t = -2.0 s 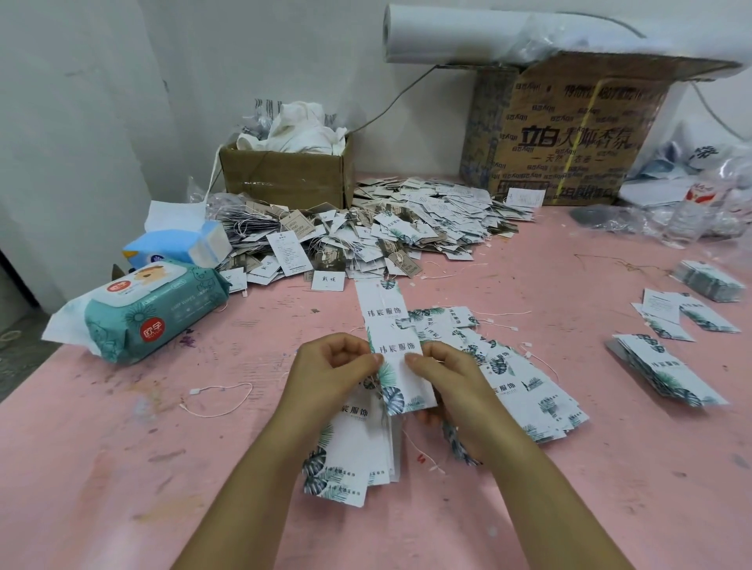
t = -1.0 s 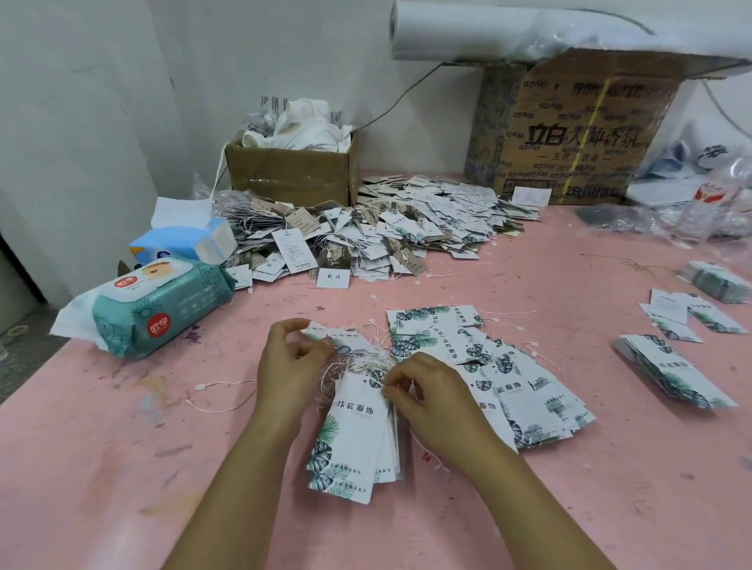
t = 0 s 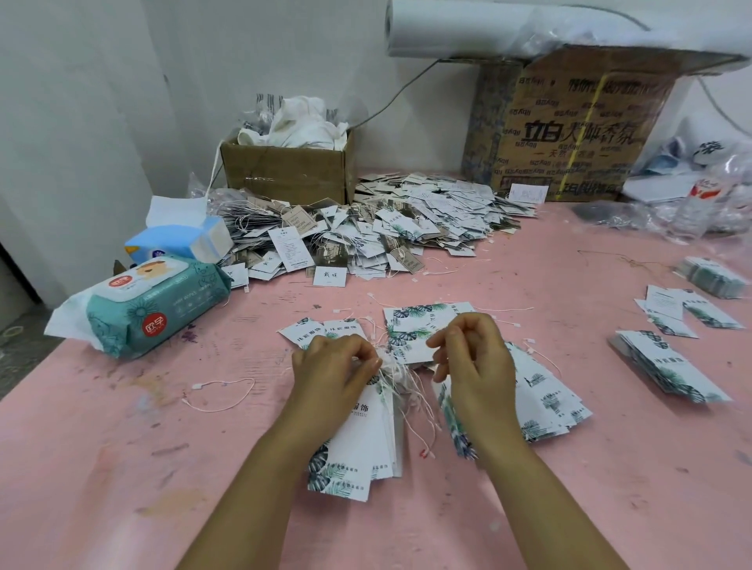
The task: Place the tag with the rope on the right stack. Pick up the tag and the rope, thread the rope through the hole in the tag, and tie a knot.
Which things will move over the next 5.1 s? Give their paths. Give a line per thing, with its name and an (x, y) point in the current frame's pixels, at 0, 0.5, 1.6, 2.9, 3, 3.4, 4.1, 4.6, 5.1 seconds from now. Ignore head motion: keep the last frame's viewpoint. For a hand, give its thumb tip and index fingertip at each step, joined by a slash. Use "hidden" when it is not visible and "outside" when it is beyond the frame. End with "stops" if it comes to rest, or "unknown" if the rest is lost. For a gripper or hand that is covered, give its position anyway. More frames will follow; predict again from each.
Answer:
white leaf-print paper tag: (350, 440) (350, 440) (350, 440) (350, 440) (350, 440) (350, 440) (349, 429) (340, 413) (337, 407)
thin white string: hidden hidden (397, 373) (472, 317) (484, 319) hidden hidden hidden hidden
left hand: (380, 355)/(380, 361) (371, 349)/(379, 352) (383, 364)/(397, 358) (376, 342)/(378, 354) (370, 337)/(373, 347) (405, 363)/(407, 365) (362, 389)/(354, 343) (350, 366)/(343, 350) (301, 353)/(310, 345)
right hand: (451, 327)/(446, 334) (411, 348)/(421, 383) (412, 370)/(378, 346) (495, 317)/(481, 303) (509, 319)/(493, 306) (419, 366)/(410, 311) (464, 357)/(445, 326) (483, 349)/(469, 318) (502, 367)/(501, 360)

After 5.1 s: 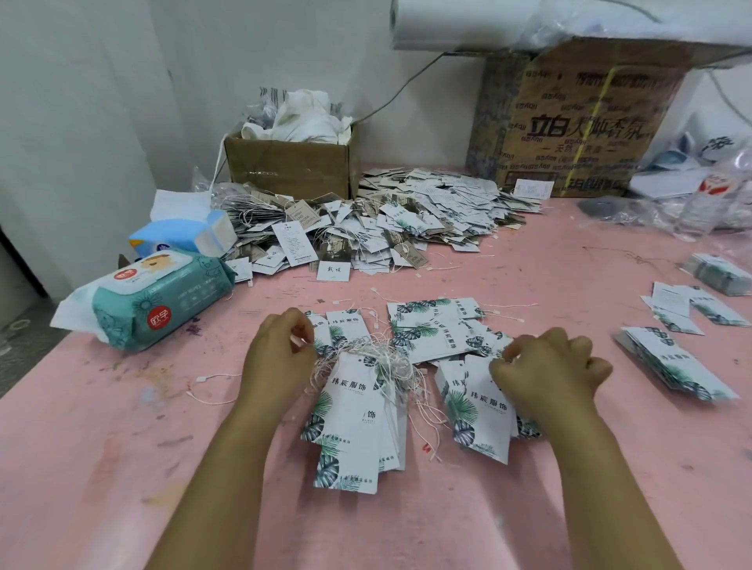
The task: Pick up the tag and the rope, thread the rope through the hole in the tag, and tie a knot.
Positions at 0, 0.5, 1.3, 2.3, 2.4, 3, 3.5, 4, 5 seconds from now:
white leaf-print paper tag: (341, 401) (341, 401) (339, 382) (332, 368) (323, 360) (387, 393) (403, 410) (402, 406) (392, 400)
white leaf-print paper tag: (483, 409) (499, 408) (489, 403) (491, 393) (490, 389) (436, 393) (423, 393) (414, 396) (403, 392)
thin white string: hidden hidden hidden (501, 339) (504, 342) (446, 343) hidden hidden (448, 350)
left hand: (304, 347)/(313, 339) (354, 371)/(328, 383) (342, 352)/(340, 344) (345, 336)/(333, 306) (335, 328)/(327, 305) (394, 348)/(387, 310) (413, 369)/(409, 317) (407, 368)/(407, 318) (401, 375)/(409, 313)
right hand: (506, 363)/(505, 355) (469, 364)/(508, 363) (472, 357)/(488, 353) (483, 351)/(500, 335) (483, 344)/(488, 334) (421, 348)/(434, 341) (417, 334)/(421, 341) (448, 336)/(436, 317) (459, 352)/(439, 356)

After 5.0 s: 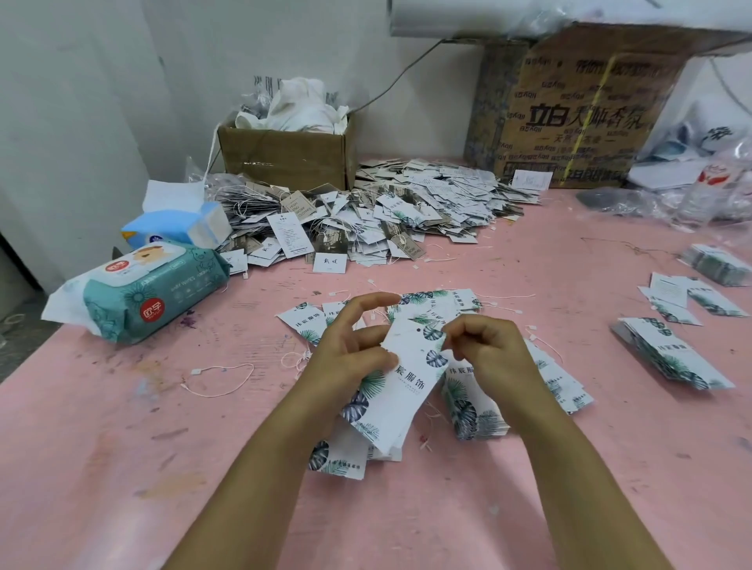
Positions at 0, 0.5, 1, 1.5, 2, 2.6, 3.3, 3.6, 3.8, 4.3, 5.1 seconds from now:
white leaf-print paper tag: (389, 391) (384, 406) (387, 388) (385, 398) (387, 387) (387, 392) (410, 397) (415, 388) (416, 389) (409, 388) (387, 375)
white leaf-print paper tag: (398, 382) (396, 406) (393, 384) (391, 394) (393, 382) (393, 388) (417, 392) (421, 384) (422, 387) (414, 385) (404, 376)
thin white string: (445, 341) (437, 350) (438, 319) (412, 341) (428, 326) (420, 338) (406, 336) (402, 337) (403, 340) (390, 335) (403, 330)
left hand: (397, 366)/(406, 304) (406, 366)/(418, 320) (383, 348)/(419, 324) (407, 341)/(414, 350) (406, 349)/(407, 317) (407, 349)/(408, 315) (403, 346)/(405, 332) (395, 345)/(401, 341) (399, 348)/(402, 346) (380, 336)/(384, 344) (353, 316)/(353, 314)
right hand: (457, 343)/(436, 346) (459, 348)/(440, 285) (447, 326)/(444, 312) (412, 343)/(407, 337) (435, 328)/(431, 326) (423, 338)/(423, 339) (412, 337)/(412, 337) (409, 338)/(408, 336) (409, 338)/(408, 339) (412, 340)/(393, 332) (452, 328)/(448, 323)

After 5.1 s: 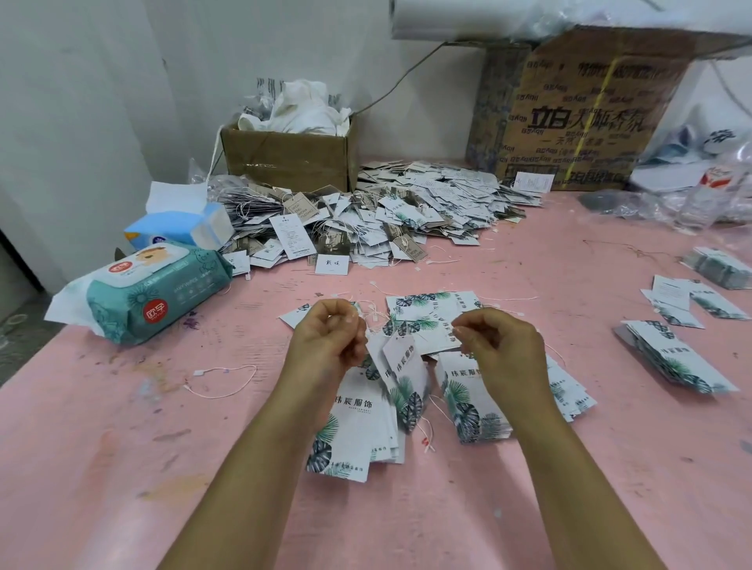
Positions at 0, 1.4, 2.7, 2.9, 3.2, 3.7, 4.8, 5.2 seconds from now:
white leaf-print paper tag: (390, 377) (407, 384) (410, 391) (409, 391) (408, 391) (407, 391) (393, 377) (397, 376)
white leaf-print paper tag: (407, 378) (415, 382) (418, 390) (416, 390) (415, 390) (414, 390) (403, 377) (407, 373)
thin white string: (405, 333) (415, 329) (413, 346) (411, 346) (409, 348) (408, 349) (382, 318) (374, 318)
left hand: (355, 318)/(356, 316) (406, 336)/(410, 335) (414, 350)/(415, 347) (411, 348)/(412, 346) (409, 350)/(410, 346) (407, 349)/(408, 350) (375, 314)/(378, 318) (364, 306)/(368, 310)
right hand: (455, 330)/(450, 325) (424, 333)/(423, 323) (412, 347)/(413, 346) (408, 346)/(412, 348) (405, 346)/(409, 350) (403, 349)/(408, 352) (395, 375)/(386, 314) (397, 363)/(417, 350)

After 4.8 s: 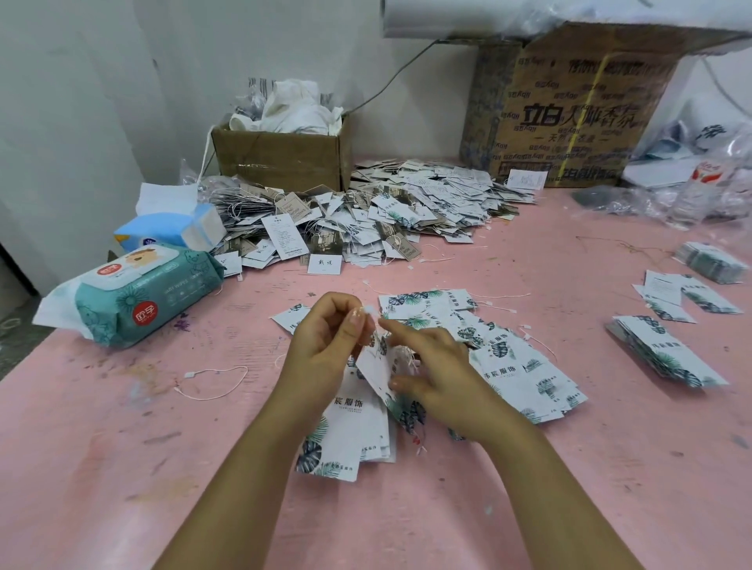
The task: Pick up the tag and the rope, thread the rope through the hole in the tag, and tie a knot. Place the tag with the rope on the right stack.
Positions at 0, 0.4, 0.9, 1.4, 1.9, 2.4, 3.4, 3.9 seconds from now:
white leaf-print paper tag: (382, 376) (387, 375) (415, 343) (386, 314) (335, 312) stops
white leaf-print paper tag: (392, 376) (396, 371) (419, 340) (388, 311) (335, 311) stops
thin white string: hidden hidden hidden hidden hidden (359, 341) (389, 342) (418, 323)
left hand: (363, 314)/(367, 317) (352, 305)/(357, 309) (388, 329)/(382, 330) (375, 331)/(357, 314) (352, 344)/(349, 324) (348, 328)/(355, 329) (390, 333)/(404, 331) (379, 330)/(378, 346)
right hand: (386, 374)/(376, 313) (387, 362)/(407, 348) (424, 322)/(429, 324) (399, 334)/(399, 332) (420, 333)/(419, 311) (417, 336)/(424, 309) (385, 360)/(369, 344) (446, 316)/(436, 320)

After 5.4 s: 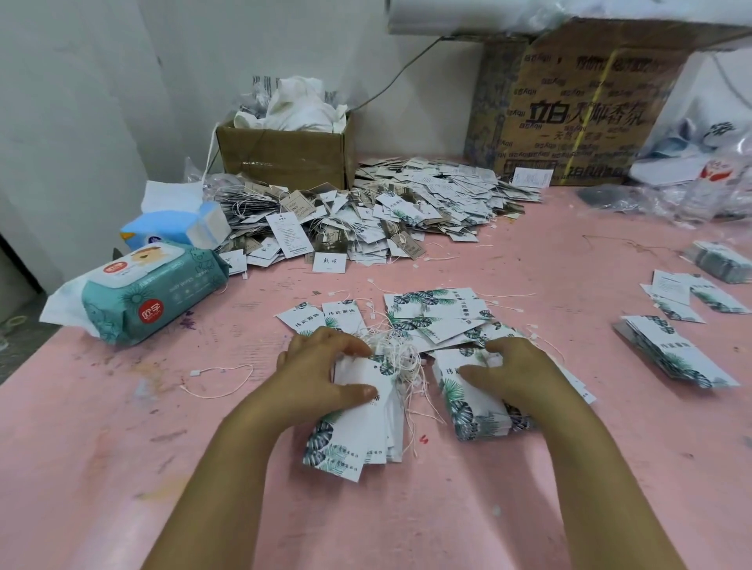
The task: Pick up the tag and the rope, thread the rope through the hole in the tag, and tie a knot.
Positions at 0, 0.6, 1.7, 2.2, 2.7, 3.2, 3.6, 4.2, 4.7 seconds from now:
white leaf-print paper tag: (350, 409) (349, 378) (372, 376) (381, 379) (386, 379) (389, 381) (391, 393) stops
white leaf-print paper tag: (471, 390) (472, 386) (469, 365) (419, 358) (404, 358) (404, 362) (409, 376) stops
thin white string: hidden hidden (516, 435) (477, 387) (439, 340) (428, 317) (419, 326) (416, 333) (419, 334)
left hand: (377, 388)/(376, 348) (365, 350)/(351, 320) (374, 333)/(378, 311) (377, 325)/(385, 309) (387, 331)/(385, 310) (390, 335)/(392, 319) (401, 346)/(407, 330) (403, 349)/(408, 336) (407, 349)/(411, 336)
right hand: (463, 365)/(483, 358) (465, 357)/(489, 363) (461, 347)/(495, 361) (417, 332)/(430, 363) (441, 321)/(432, 302) (430, 316)/(429, 312) (419, 327)/(419, 318) (418, 336)/(412, 327) (420, 335)/(419, 333)

